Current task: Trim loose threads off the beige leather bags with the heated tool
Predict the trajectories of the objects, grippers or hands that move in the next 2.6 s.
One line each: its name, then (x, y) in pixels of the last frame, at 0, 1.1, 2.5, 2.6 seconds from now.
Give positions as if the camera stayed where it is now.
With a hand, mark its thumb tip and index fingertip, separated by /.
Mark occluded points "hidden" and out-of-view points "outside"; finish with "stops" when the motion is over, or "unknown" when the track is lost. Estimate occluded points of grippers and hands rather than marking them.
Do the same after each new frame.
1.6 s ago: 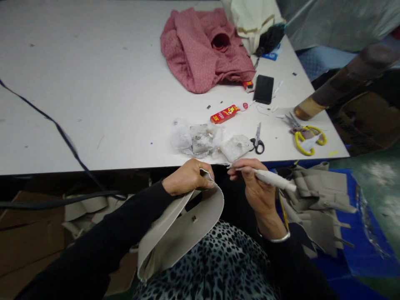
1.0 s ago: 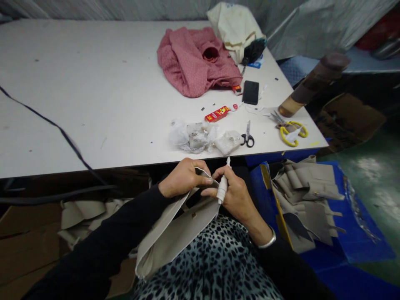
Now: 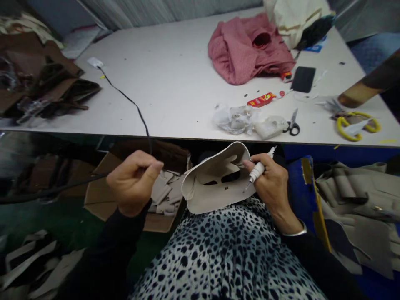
white heated pen tool: (259, 169) (277, 168) (374, 222) (394, 233)
beige leather bag: (217, 178) (229, 176) (289, 184) (298, 188)
right hand: (246, 162)/(248, 164) (264, 160)/(265, 161) (359, 199)/(354, 202) (377, 206)/(372, 209)

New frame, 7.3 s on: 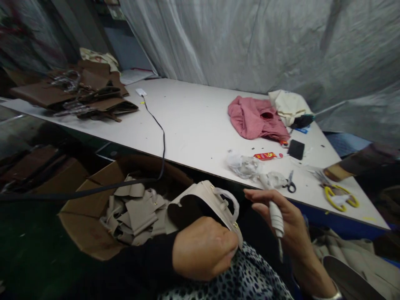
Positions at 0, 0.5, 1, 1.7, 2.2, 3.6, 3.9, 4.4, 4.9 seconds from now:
white heated pen tool: (276, 217) (231, 181) (224, 189) (231, 195) (231, 194) (295, 178) (276, 192) (278, 197) (321, 197)
beige leather bag: (203, 212) (225, 206) (225, 208) (229, 210) (232, 209) (275, 224) (248, 248) (229, 231) (238, 210)
left hand: (230, 255)/(228, 256) (260, 239)/(257, 238) (273, 241)/(269, 237) (277, 248)/(273, 242) (269, 240)/(268, 239) (260, 185)/(277, 141) (236, 178)/(258, 170) (268, 195)/(263, 189) (263, 186)/(257, 188)
right hand: (253, 204)/(253, 199) (232, 187)/(226, 179) (229, 182)/(222, 182) (234, 188)/(230, 189) (233, 185)/(231, 188) (282, 159)/(293, 161) (261, 179)/(270, 179) (267, 187)/(272, 189) (312, 187)/(300, 180)

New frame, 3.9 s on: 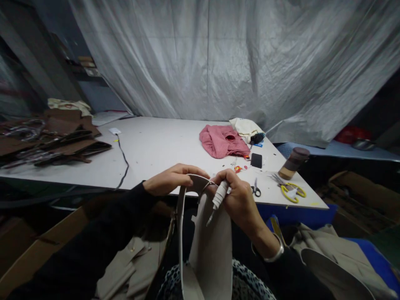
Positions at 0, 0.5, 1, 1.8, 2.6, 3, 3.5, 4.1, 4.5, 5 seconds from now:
white heated pen tool: (221, 193) (235, 200) (267, 193) (260, 192) (254, 193) (253, 191) (266, 191) (256, 195) (255, 188) (250, 189)
beige leather bag: (205, 242) (198, 240) (209, 221) (217, 214) (216, 220) (216, 220) (216, 217) stops
left hand: (192, 189)/(209, 180) (227, 200)/(226, 197) (229, 196)/(225, 198) (232, 195)/(230, 198) (233, 198)/(232, 201) (233, 200)/(233, 203) (232, 197)/(229, 200) (228, 192)/(225, 196) stops
right hand: (211, 186)/(216, 185) (225, 194)/(230, 195) (260, 186)/(254, 184) (248, 188)/(246, 189) (243, 189)/(240, 194) (243, 189)/(240, 197) (253, 186)/(249, 191) (245, 188)/(244, 190) (244, 186)/(240, 190) (238, 188)/(235, 192)

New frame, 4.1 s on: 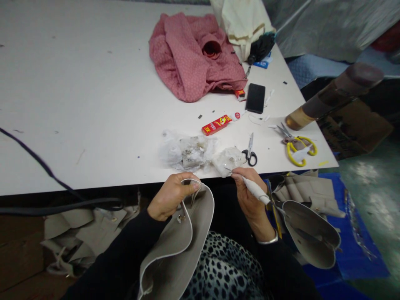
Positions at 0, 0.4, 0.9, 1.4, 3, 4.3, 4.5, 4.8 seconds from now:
white heated pen tool: (254, 188) (256, 183) (244, 184) (242, 179) (263, 282) (193, 213) (195, 225) (215, 240)
beige leather bag: (178, 243) (179, 249) (177, 251) (177, 252) (92, 298) (145, 231) (145, 235) (141, 247)
left hand: (204, 186)/(200, 187) (206, 189)/(201, 190) (205, 190)/(201, 191) (208, 192)/(204, 192) outside (91, 257)/(89, 268) (92, 257)/(89, 269) (81, 261)/(82, 268)
right hand: (236, 175)/(232, 175) (234, 178)/(226, 183) (222, 181)/(216, 187) (222, 177)/(216, 185) (239, 257)/(240, 246) (194, 206)/(190, 203) (192, 219)/(189, 217) (192, 233)/(212, 229)

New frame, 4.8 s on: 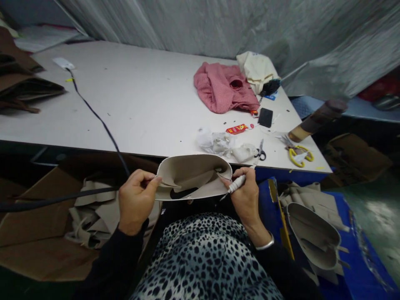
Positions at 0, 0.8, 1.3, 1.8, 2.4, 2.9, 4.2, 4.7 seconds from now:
white heated pen tool: (238, 182) (242, 204) (238, 186) (273, 166) (270, 157) (274, 159) (267, 163) (279, 154)
beige leather bag: (193, 178) (173, 221) (186, 213) (178, 192) (205, 199) (208, 199) (214, 201) (215, 198)
left hand: (159, 177)/(156, 183) (167, 191)/(171, 168) (220, 189)/(228, 181) (219, 152)/(216, 153) (236, 165)/(232, 168) (239, 167)/(237, 169) (239, 173)/(238, 176) (239, 169)/(235, 171)
right hand: (223, 177)/(236, 176) (216, 200)/(233, 197) (220, 179)/(230, 181) (262, 156)/(255, 156) (255, 151)/(253, 155) (260, 154)/(254, 160) (252, 159)/(247, 168) (266, 147)/(258, 155)

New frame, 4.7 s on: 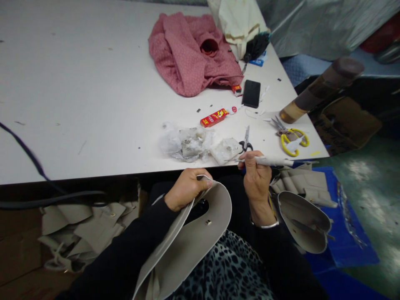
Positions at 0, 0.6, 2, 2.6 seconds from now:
white heated pen tool: (267, 161) (256, 157) (240, 166) (225, 192)
beige leather bag: (184, 238) (183, 230) (182, 235) (177, 251)
left hand: (216, 184)/(213, 185) (213, 177)/(207, 177) (208, 177)/(203, 177) (204, 188)/(201, 189)
right hand: (249, 153)/(241, 160) (237, 152)/(234, 156) (218, 165)/(215, 172) (211, 187)/(212, 180)

